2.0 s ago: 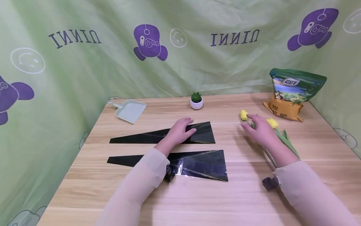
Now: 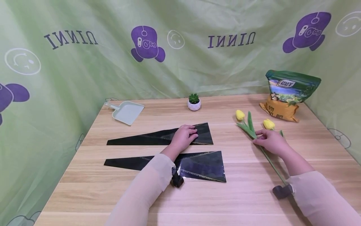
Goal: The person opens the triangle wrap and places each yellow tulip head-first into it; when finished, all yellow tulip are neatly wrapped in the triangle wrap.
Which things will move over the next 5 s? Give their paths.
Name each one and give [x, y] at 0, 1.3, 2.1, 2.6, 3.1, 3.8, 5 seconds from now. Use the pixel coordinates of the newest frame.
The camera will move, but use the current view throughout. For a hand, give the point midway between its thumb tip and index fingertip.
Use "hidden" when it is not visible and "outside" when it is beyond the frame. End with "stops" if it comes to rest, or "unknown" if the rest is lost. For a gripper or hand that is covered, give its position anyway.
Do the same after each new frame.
yellow tulip: [258, 143] [257, 120] [256, 113] [238, 120] [223, 125] [221, 126] [217, 127]
right hand: [256, 138] [257, 111] [260, 110] [242, 118] [227, 123] [224, 124] [235, 123]

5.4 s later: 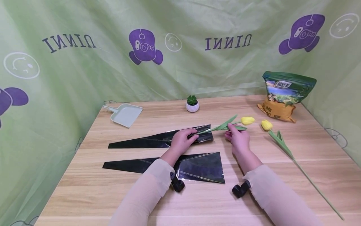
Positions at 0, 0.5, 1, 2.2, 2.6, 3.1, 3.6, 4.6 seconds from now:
yellow tulip: [212, 130] [200, 132] [199, 133] [196, 134] [190, 135] [183, 136] [179, 137] [175, 138]
right hand: [230, 125] [217, 128] [223, 125] [229, 128] [221, 129] [214, 131] [211, 132] [207, 134]

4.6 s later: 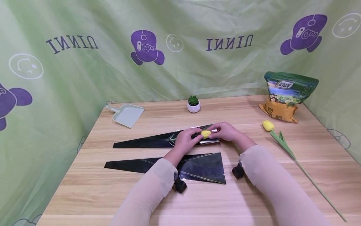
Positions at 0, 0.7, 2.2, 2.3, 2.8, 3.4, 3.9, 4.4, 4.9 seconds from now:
yellow tulip: [294, 159] [294, 159] [294, 159] [294, 159] [293, 160] [292, 160] [293, 158] [290, 145] [284, 141]
black triangular flower wrap: [178, 167] [178, 167] [178, 167] [178, 167] [170, 168] stops
left hand: [203, 133] [204, 134] [210, 161] [210, 163] [211, 166] [211, 168] [211, 165] stops
right hand: [208, 134] [220, 132] [287, 140] [287, 141] [287, 145] [285, 148] [286, 146] [288, 132] [288, 126]

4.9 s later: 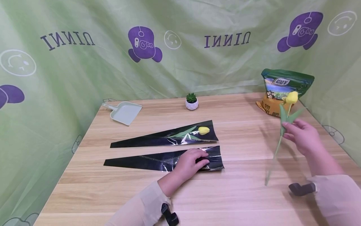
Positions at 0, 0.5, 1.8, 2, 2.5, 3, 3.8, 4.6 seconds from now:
yellow tulip: [281, 136] [272, 130] [229, 148] [225, 149] [221, 150] [222, 151] [211, 154] [209, 154]
right hand: [285, 122] [285, 120] [241, 140] [239, 141] [236, 144] [244, 142] [232, 149] [241, 145]

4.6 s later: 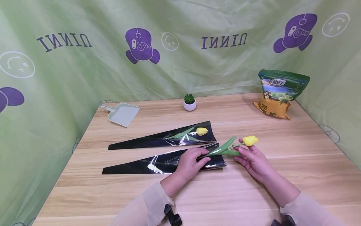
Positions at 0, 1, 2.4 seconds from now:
yellow tulip: [208, 155] [208, 156] [188, 159]
right hand: [239, 145] [247, 149] [219, 156]

